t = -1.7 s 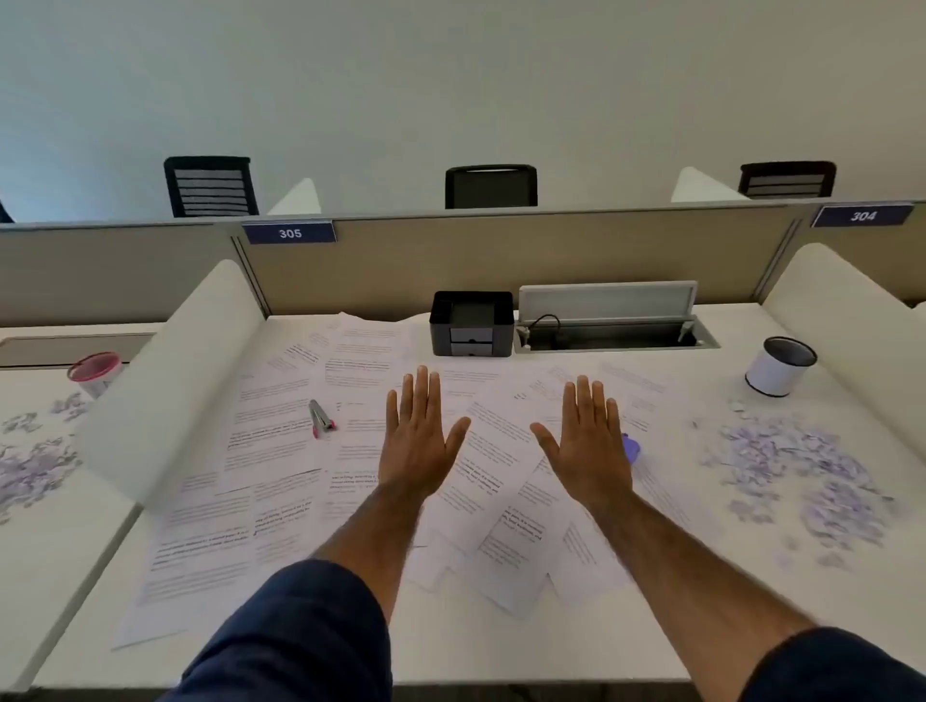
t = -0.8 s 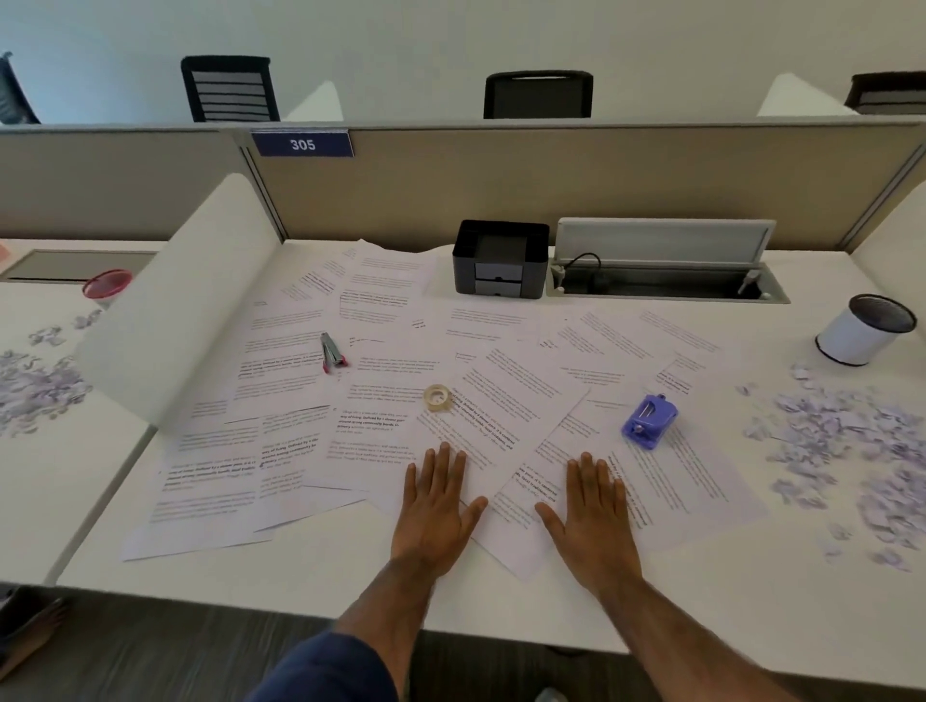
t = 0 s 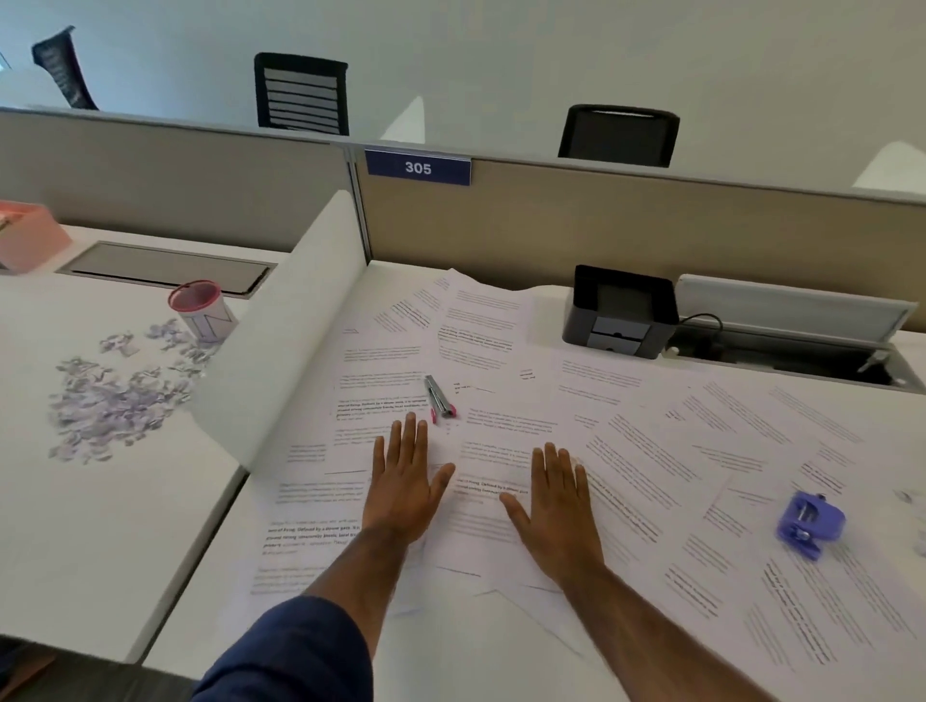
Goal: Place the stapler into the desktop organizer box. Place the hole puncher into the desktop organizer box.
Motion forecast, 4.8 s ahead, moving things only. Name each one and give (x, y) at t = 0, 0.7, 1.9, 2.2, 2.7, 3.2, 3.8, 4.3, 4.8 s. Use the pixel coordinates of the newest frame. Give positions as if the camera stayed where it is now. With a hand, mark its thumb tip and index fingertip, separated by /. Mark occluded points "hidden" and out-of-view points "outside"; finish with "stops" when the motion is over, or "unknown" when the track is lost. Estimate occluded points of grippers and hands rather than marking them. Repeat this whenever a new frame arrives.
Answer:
small pink and silver stapler: (438, 400) (436, 399) (603, 297) (612, 275) (597, 285) (587, 304) stops
left hand: (449, 461)/(419, 418) (432, 452)/(405, 411) (517, 425)/(499, 385) (520, 429)/(501, 390) (520, 429)/(501, 387) (518, 430)/(500, 389) (519, 422)/(497, 386) (669, 499)/(641, 440) (776, 566)/(732, 497)
right hand: (505, 489)/(542, 445) (421, 412)/(456, 400) (587, 303)/(602, 288) (598, 279)/(610, 269) (580, 287)/(595, 279) (588, 308)/(600, 300) (631, 428)/(642, 415) (731, 515)/(742, 500) (849, 522)/(858, 512)

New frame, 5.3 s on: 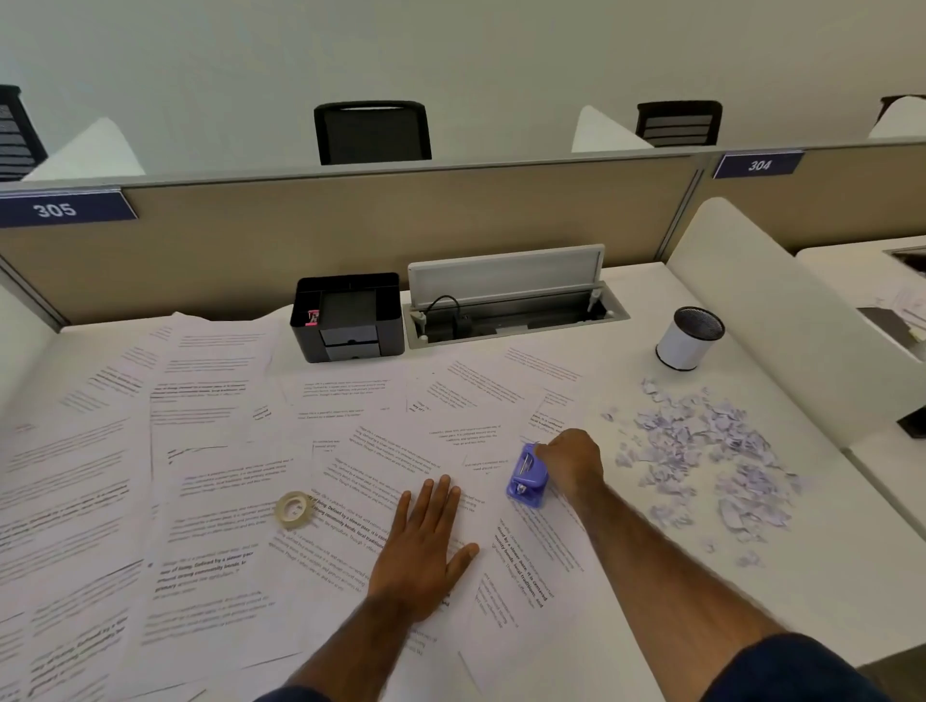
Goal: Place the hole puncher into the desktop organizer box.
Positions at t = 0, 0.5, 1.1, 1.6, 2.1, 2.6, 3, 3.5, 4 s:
purple hole puncher: (530, 475) (530, 475) (504, 421) (422, 303) (388, 292) (387, 294) (387, 306) stops
left hand: (477, 544)/(455, 483) (476, 540)/(453, 484) (461, 504)/(432, 453) (428, 498)/(403, 465) (428, 493)/(401, 466) (425, 487)/(403, 468) (428, 495)/(402, 470) (423, 488)/(394, 444) (295, 529)/(264, 484)
right hand: (539, 448)/(552, 457) (533, 452)/(554, 454) (498, 408)/(525, 394) (413, 291)/(432, 286) (380, 278)/(401, 269) (372, 301)/(397, 287) (385, 310)/(397, 306) (422, 423)/(429, 424) (362, 483)/(371, 474)

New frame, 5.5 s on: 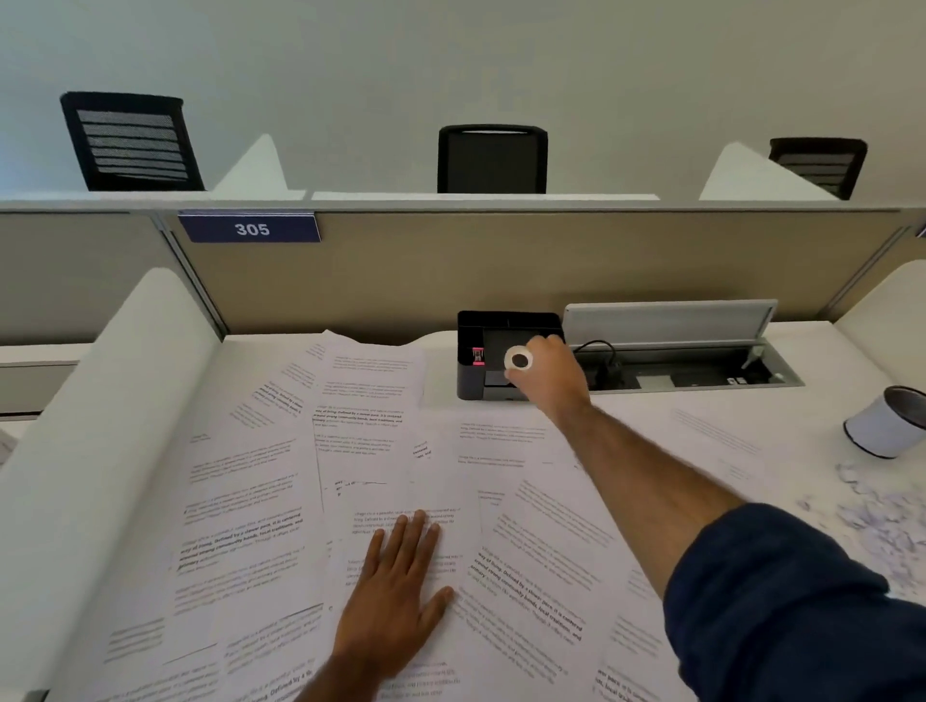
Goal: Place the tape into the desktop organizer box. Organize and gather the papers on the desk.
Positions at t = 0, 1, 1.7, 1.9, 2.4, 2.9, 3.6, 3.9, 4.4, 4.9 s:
stack of printed papers: (543, 579) (543, 579) (543, 579) (543, 579) (543, 579) (565, 597) (603, 674) (601, 670) (619, 632) (661, 562)
left hand: (448, 587)/(432, 526) (446, 584)/(429, 524) (479, 595)/(459, 528) (518, 634)/(491, 553) outside/(568, 618) outside/(575, 624) outside/(568, 608) outside/(570, 610) (584, 601)/(527, 540) (663, 605)/(649, 562)
right hand: (508, 373)/(528, 360) (498, 356)/(518, 341) (601, 609)/(621, 580) (655, 662)/(688, 626) (654, 608)/(697, 561) (631, 574)/(665, 525) (671, 643)/(691, 600) (659, 647)/(688, 588) (710, 625)/(700, 611) (756, 586)/(755, 553)

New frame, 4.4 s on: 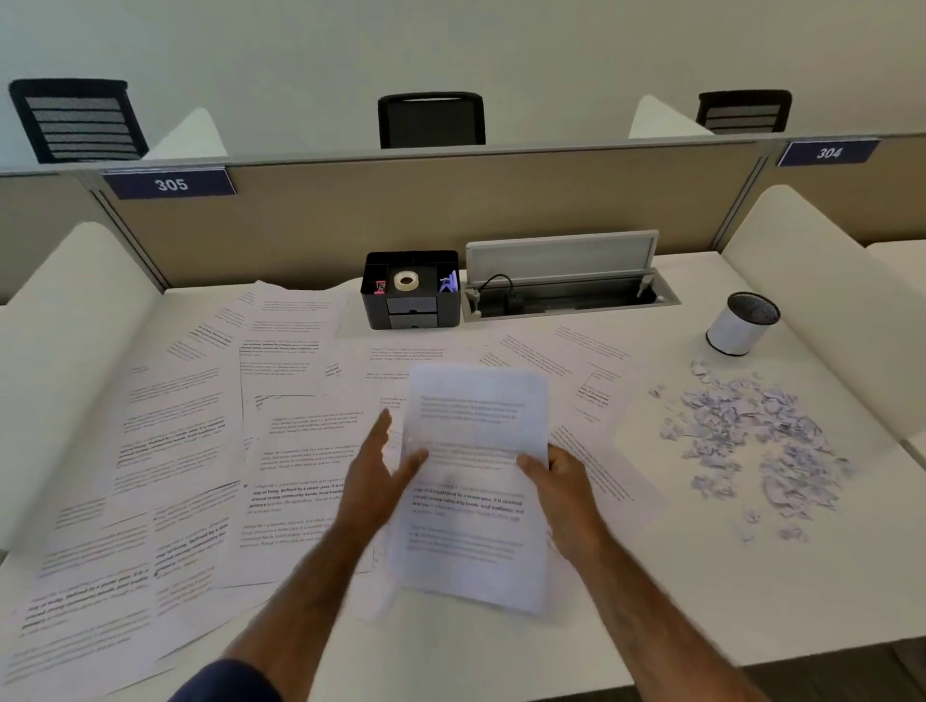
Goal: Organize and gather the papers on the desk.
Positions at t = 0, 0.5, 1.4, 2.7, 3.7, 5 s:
stack of printed papers: (472, 485) (479, 411) (532, 512) (543, 520) (501, 404) (464, 454)
printed paper sheet: (297, 485) (297, 485) (297, 485) (297, 485) (297, 485) (322, 481)
left hand: (426, 450)/(392, 415) (437, 414)/(440, 393) (519, 467)/(518, 460) (528, 472)/(505, 440) (446, 407)/(447, 389) (261, 464)/(249, 464)
right hand: (521, 459)/(514, 449) (528, 410)/(531, 388) (596, 502)/(593, 510) (620, 517)/(612, 508) (536, 412)/(535, 393) (494, 434)/(489, 427)

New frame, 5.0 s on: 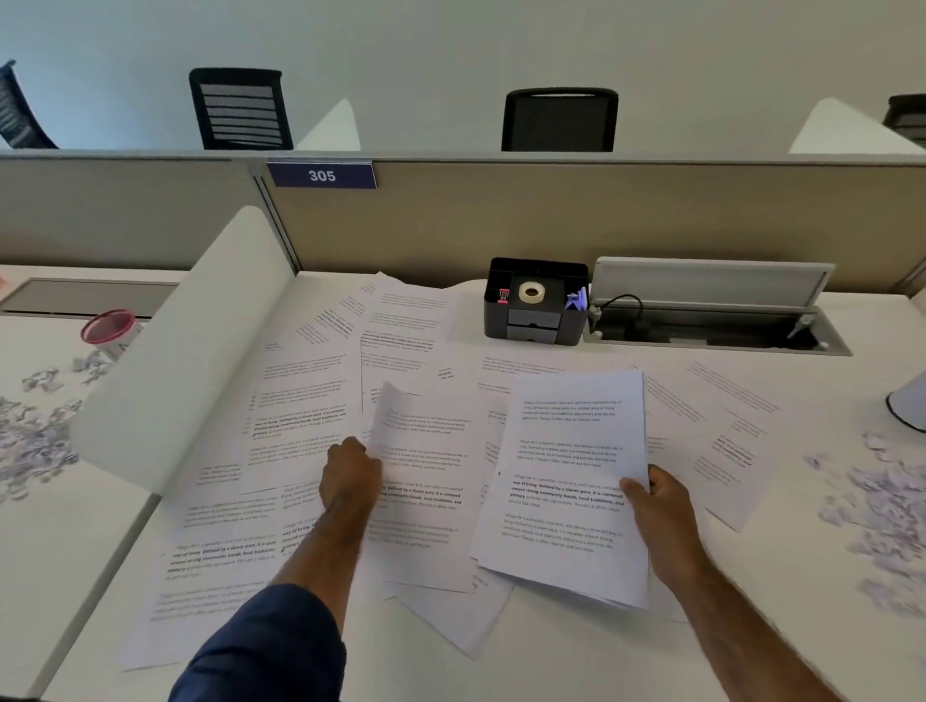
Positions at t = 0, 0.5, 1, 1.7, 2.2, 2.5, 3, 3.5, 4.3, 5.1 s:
stack of printed papers: (569, 485) (582, 475) (481, 471) (439, 462) (426, 464) (416, 463) (408, 463) (410, 455) (341, 440) (367, 406)
printed paper sheet: (424, 485) (463, 454) hidden hidden hidden hidden hidden hidden hidden hidden
printed paper sheet: (299, 412) (299, 412) (299, 412) (299, 412) (299, 412) (299, 412) (303, 409) (275, 386) hidden hidden
left hand: (376, 460)/(364, 458) (411, 419)/(411, 421) (419, 441)/(428, 430) (294, 439)/(224, 435) (302, 435)/(238, 440) (298, 441)/(222, 423) (294, 442)/(245, 435) (245, 408)/(247, 393) (291, 414)/(310, 407) (335, 410)/(337, 403)
right hand: (623, 481)/(617, 471) (606, 466)/(599, 450) (552, 431)/(534, 432) (487, 449)/(482, 434) (475, 452)/(470, 437) (470, 452)/(465, 437) (461, 455)/(455, 442) (465, 446)/(460, 431) (417, 404)/(412, 399) (476, 431)/(492, 421)

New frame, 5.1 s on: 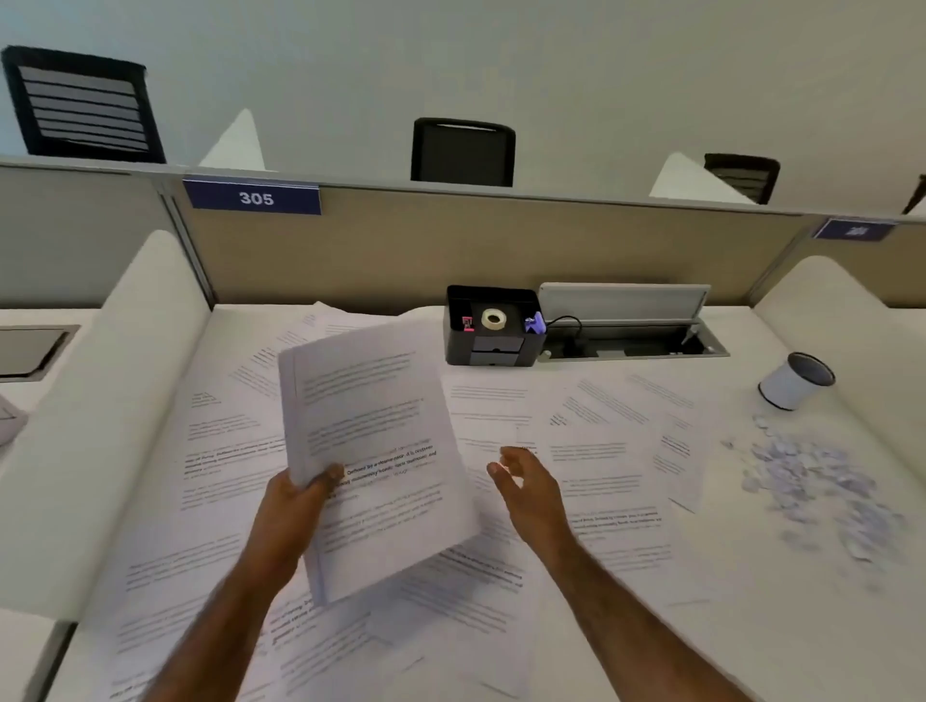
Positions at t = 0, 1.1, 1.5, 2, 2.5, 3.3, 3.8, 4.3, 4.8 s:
stack of printed papers: (376, 456) (522, 497) (546, 492) (566, 479) (547, 484) (544, 468) (555, 478) (556, 473) (580, 491)
printed paper sheet: (608, 514) (677, 481) (665, 453) hidden hidden hidden hidden hidden hidden
printed paper sheet: (600, 410) (600, 410) (600, 410) (600, 410) (600, 410) (728, 373) (650, 433) (598, 469) hidden
left hand: (340, 467)/(341, 458) (496, 498)/(492, 487) (531, 476)/(530, 466) (530, 486)/(514, 470) (511, 485)/(503, 477) (512, 466)/(495, 457) (527, 450)/(522, 450) (531, 449)/(532, 451) (544, 471)/(537, 460)
right hand: (492, 465)/(500, 452) (696, 496)/(692, 480) (667, 480)/(665, 458) (655, 443)/(650, 462) (627, 430)/(672, 407) (762, 331)/(765, 310) (673, 385)/(670, 353) (645, 403)/(640, 394) (614, 426)/(608, 420)

